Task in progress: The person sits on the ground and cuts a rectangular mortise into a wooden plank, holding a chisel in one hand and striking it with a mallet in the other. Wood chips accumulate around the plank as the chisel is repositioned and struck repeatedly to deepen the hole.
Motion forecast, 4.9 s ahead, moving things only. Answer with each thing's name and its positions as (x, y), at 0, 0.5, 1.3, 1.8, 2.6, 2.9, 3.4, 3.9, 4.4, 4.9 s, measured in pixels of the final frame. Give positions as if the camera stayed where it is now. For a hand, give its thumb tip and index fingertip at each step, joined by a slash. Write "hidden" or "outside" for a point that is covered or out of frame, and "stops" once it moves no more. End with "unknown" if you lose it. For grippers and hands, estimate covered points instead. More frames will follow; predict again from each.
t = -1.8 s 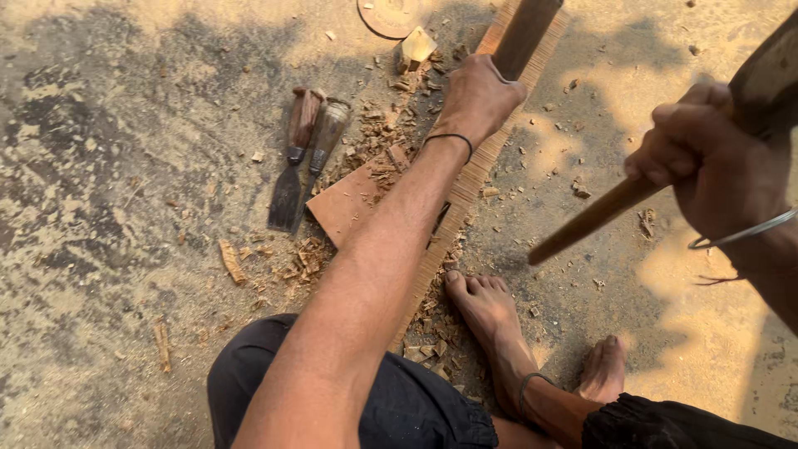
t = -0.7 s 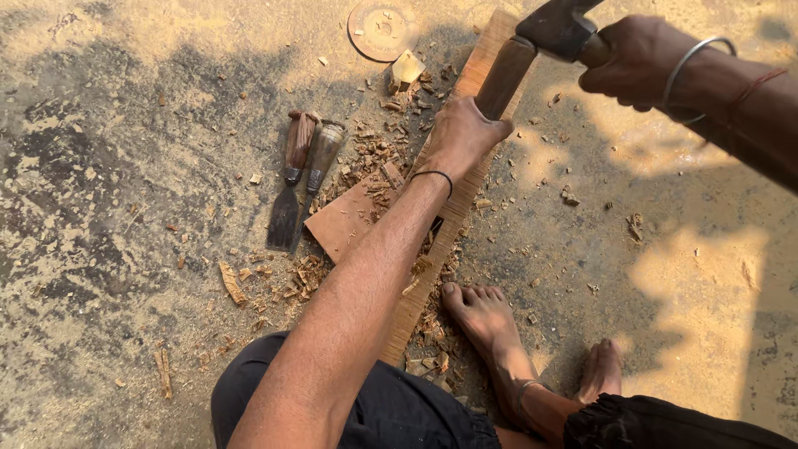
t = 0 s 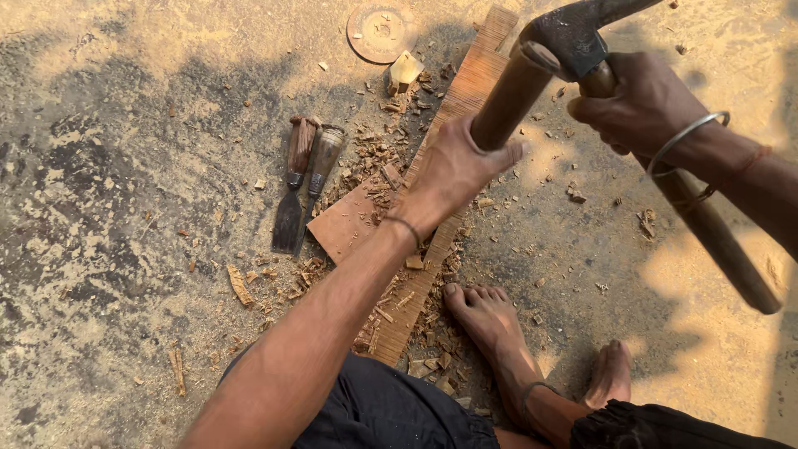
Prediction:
large wooden-handled chisel: (495, 125) (430, 96) (451, 84) (459, 83) (458, 109) (467, 91) (482, 81) (463, 80) (460, 74) (482, 77)
metal-headed hammer with wooden handle: (651, 150) (659, 183) (646, 200) (644, 203) (594, 218) (720, 145) hidden hidden hidden outside
left hand: (525, 148)/(497, 152) (487, 99)/(446, 138) (474, 99)/(458, 108) (491, 95)/(472, 104) (485, 119)/(470, 107) (493, 108)/(474, 92) (508, 96)/(486, 89) (500, 73)/(475, 105) (488, 71)/(470, 101) (513, 85)/(496, 95)
right hand: (573, 111)/(594, 117) (651, 126)/(650, 162) (670, 142)/(666, 186) (673, 147)/(673, 205) (591, 172)/(596, 211) (454, 293)/(459, 281) unknown

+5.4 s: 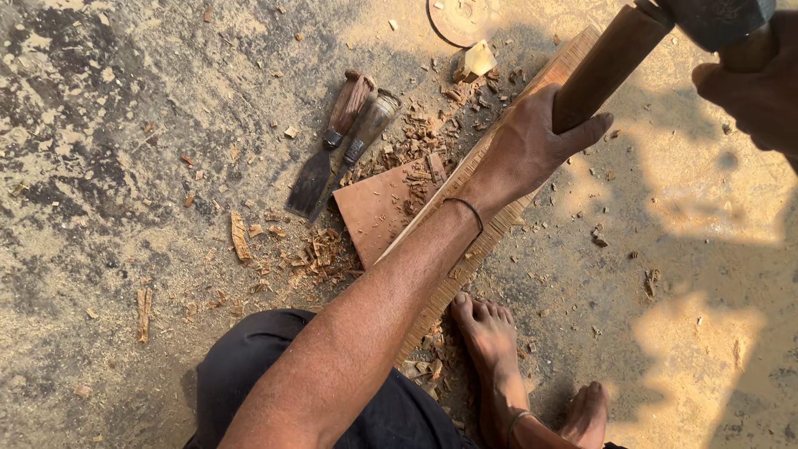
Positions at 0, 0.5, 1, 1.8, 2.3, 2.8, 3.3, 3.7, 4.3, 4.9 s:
large wooden-handled chisel: (576, 102) (551, 86) (569, 93) (574, 96) (570, 103) (584, 84) (584, 84) (580, 88) (575, 95) (576, 94)
metal-headed hammer with wooden handle: (753, 52) (777, 174) (766, 189) (744, 201) (747, 201) (754, 223) (757, 37) (749, 47) (754, 95) (776, 212)
left hand: (616, 121)/(574, 117) (597, 98)/(552, 128) (600, 108)/(554, 127) (609, 101)/(581, 115) (613, 120)/(564, 144) (632, 86)/(585, 124) (628, 96)/(584, 130) (625, 100)/(573, 131) (609, 104)/(568, 130) (608, 108)/(571, 118)
right hand: (463, 302)/(475, 307) (481, 302)/(497, 313) (692, 119)/(719, 150) (687, 137)/(738, 164) (687, 145)/(739, 178) (578, 216)/(599, 236) (467, 311)/(471, 309) (465, 314)/(462, 300) (462, 311)/(458, 292) (461, 319)/(455, 298)

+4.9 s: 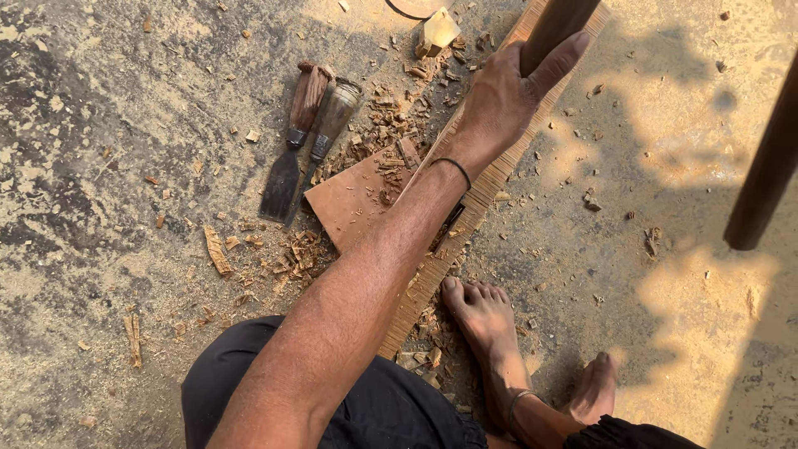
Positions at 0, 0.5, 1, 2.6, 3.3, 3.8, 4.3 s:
large wooden-handled chisel: (540, 52) (536, 70) (555, 84) (520, 70) (534, 86) (574, 146) (479, 113)
metal-headed hammer with wooden handle: (776, 150) (786, 101) outside hidden (743, 82) (710, 180) (706, 230)
left hand: (572, 63)/(541, 79) (563, 80)/(535, 88) (588, 104)/(551, 125) (547, 81)/(523, 94) (562, 104)/(530, 113) (649, 172)/(576, 166) (545, 135)/(501, 141)
right hand: (459, 301)/(450, 281) (461, 298)/(450, 279) (460, 301)/(450, 281) (461, 301)/(452, 281) (461, 301)/(452, 286) (664, 140)/(681, 149) (701, 197)/(693, 230)

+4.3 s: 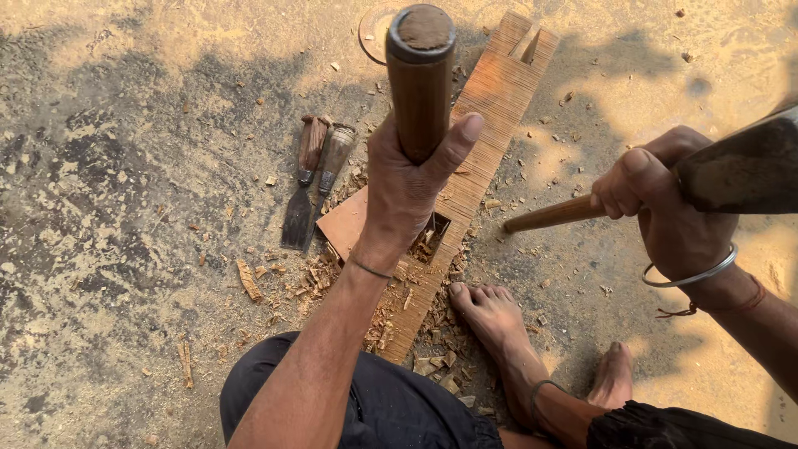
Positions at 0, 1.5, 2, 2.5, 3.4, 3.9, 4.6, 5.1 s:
large wooden-handled chisel: (421, 125) (460, 94) (471, 87) (493, 101) (491, 113) (482, 110) (419, 189) (505, 248)
metal-headed hammer with wooden handle: (648, 193) (654, 204) (649, 198) (643, 203) (653, 199) (652, 204) (651, 216) (679, 220)
left hand: (468, 132)/(450, 144) (501, 95)/(478, 99) (496, 90)/(480, 89) (513, 114)/(494, 105) (510, 125)/(484, 116) (503, 115)/(477, 111) (466, 194)/(451, 204) (522, 275)/(522, 245)
right hand: (636, 166)/(639, 196) (656, 165)/(659, 189) (661, 154)/(665, 184) (656, 161)/(660, 186) (653, 162)/(655, 194) (651, 168)/(653, 201) (638, 195)/(640, 219) (630, 201)/(642, 234)

